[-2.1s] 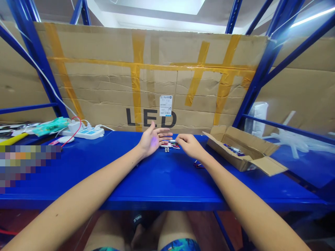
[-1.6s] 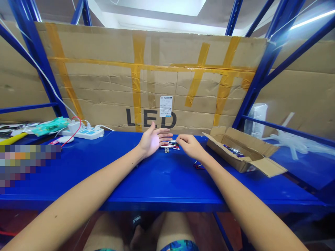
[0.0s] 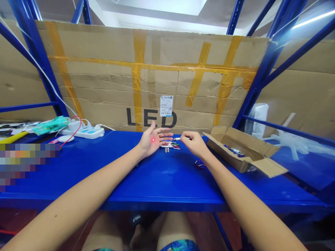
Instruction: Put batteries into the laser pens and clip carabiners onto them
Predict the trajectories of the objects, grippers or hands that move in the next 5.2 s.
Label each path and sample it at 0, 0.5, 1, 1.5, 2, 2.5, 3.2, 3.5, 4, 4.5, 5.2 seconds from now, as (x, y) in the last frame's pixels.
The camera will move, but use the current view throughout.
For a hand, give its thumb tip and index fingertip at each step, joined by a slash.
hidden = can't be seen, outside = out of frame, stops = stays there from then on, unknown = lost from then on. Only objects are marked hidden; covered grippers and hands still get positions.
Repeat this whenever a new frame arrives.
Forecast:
silver laser pen: (179, 139) (178, 140) (178, 139) (172, 140) (173, 141) (172, 139) (169, 137) (169, 136) (168, 139) stops
left hand: (154, 120)/(170, 130) (155, 120)/(170, 130) (155, 120)/(171, 130) (172, 134)/(172, 137) (170, 143)/(169, 141) (167, 140)/(166, 140) (164, 137)/(165, 137) (165, 135)/(166, 135) (165, 138)/(167, 138) (166, 137)/(168, 139) (142, 149)/(143, 151)
right hand: (182, 138)/(184, 143) (181, 138)/(183, 144) (181, 138)/(183, 143) (175, 139)/(175, 145) (179, 143)/(177, 139) (180, 141)/(178, 142) (176, 139)/(175, 140) (175, 137)/(174, 139) (175, 140)/(175, 141) (175, 138)/(173, 140) (158, 150)/(151, 150)

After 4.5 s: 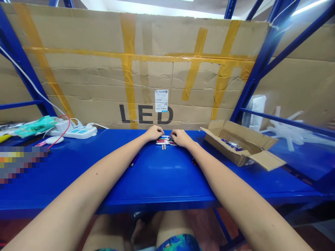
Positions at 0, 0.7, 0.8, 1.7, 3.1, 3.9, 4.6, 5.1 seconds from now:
blue laser pen: (135, 160) (135, 160) (135, 160) (135, 159) (175, 139) (172, 139) (170, 142) (173, 142)
button cell battery: hidden hidden hidden hidden hidden (159, 148) (168, 140) hidden
left hand: (162, 134)/(165, 135) (137, 148)/(139, 149) (137, 150)/(138, 151) (142, 149)/(145, 152) (162, 146)/(163, 149) (157, 148)/(159, 151) (166, 139)/(169, 140) (160, 146)/(162, 147)
right hand: (172, 135)/(170, 137) (154, 148)/(146, 149) (143, 157)/(135, 157) (140, 159)/(139, 157) (174, 142)/(171, 139) (173, 142)/(168, 139) (170, 144)/(169, 143) (174, 143)/(172, 144)

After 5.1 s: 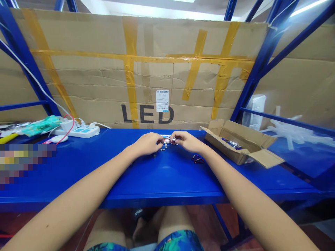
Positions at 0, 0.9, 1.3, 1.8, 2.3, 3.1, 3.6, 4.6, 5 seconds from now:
small pen end cap: (155, 156) (155, 156) (155, 156) (155, 156) (155, 156) (156, 155) (165, 137) (169, 137) hidden
button cell battery: (163, 145) (169, 140) hidden hidden hidden hidden hidden hidden hidden
button cell battery: hidden hidden (164, 149) (163, 149) (168, 137) hidden hidden hidden hidden
left hand: (161, 144)/(163, 145) (167, 140)/(172, 140) (164, 140)/(167, 141) (161, 151)/(163, 152) (166, 140)/(168, 140) (153, 155)/(155, 158) (165, 139)/(165, 140) (170, 137)/(169, 139) (171, 137)/(169, 139)

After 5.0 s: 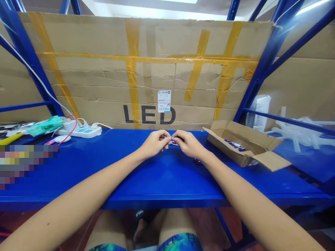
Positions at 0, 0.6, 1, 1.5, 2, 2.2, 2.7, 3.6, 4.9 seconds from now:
blue laser pen: (174, 139) (175, 139) (172, 139) (166, 130) (159, 128) (162, 129) (167, 138) (167, 138) (172, 136)
purple carabiner: (197, 161) (197, 161) (197, 161) (197, 161) (190, 155) (181, 148) (178, 142) (176, 140) hidden
left hand: (172, 138)/(170, 140) (170, 138)/(170, 140) (170, 139)/(170, 140) (160, 125)/(159, 126) (159, 123)/(160, 123) (167, 130)/(168, 128) (174, 140)/(174, 142) (172, 139)/(173, 137) (169, 136)/(167, 135)
right hand: (174, 138)/(174, 142) (172, 141)/(174, 141) (172, 140)/(171, 143) (193, 146)/(200, 151) (192, 158)/(193, 157) (182, 151)/(182, 154) (178, 140)/(179, 142) (177, 139)/(178, 141) (175, 140)/(173, 137)

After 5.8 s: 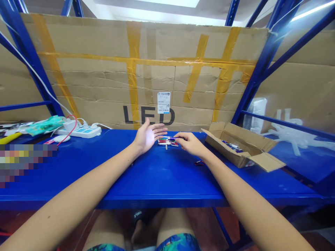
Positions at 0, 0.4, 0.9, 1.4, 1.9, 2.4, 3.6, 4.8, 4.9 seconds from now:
blue laser pen: (172, 139) (172, 139) (173, 139) (173, 139) (173, 139) (176, 138) (176, 138) (170, 151) (170, 151)
left hand: (150, 116)/(165, 125) (152, 117)/(167, 127) (153, 118)/(167, 128) (153, 118)/(167, 128) (153, 118)/(167, 128) (152, 118)/(168, 127) (153, 118)/(169, 128) (142, 153)/(139, 151) (142, 153)/(139, 151)
right hand: (176, 139)/(173, 142) (175, 138)/(172, 142) (176, 139)/(172, 142) (175, 139)/(172, 142) (175, 139)/(173, 142) (176, 139)/(175, 142) (178, 138)/(177, 141) (170, 153)/(168, 152) (170, 154)/(166, 153)

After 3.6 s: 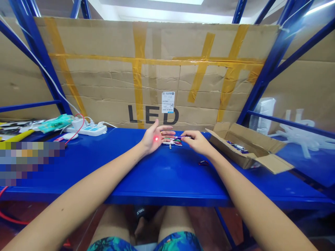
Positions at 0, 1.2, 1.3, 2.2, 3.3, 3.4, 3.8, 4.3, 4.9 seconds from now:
blue laser pen: (181, 137) (174, 150) (175, 150) (177, 125) (168, 134) stops
red laser pen: hidden (138, 156) (138, 156) (138, 156) (138, 156) (138, 156) (138, 156) (163, 147) (189, 138)
left hand: (158, 118)/(173, 128) (147, 151)/(144, 149) (147, 151)/(144, 150) (157, 139)/(154, 141) (152, 140)/(153, 142) (153, 140)/(154, 142) (149, 144)/(148, 144) (138, 151)/(142, 152) (170, 152)/(168, 153)
right hand: (182, 137)/(181, 141) (174, 152)/(172, 152) (174, 153)/(170, 152) (179, 127)/(177, 126) (169, 136)/(167, 135) (170, 135)/(167, 135) (182, 130)/(178, 132) (132, 167)/(131, 160) (188, 143)/(189, 136)

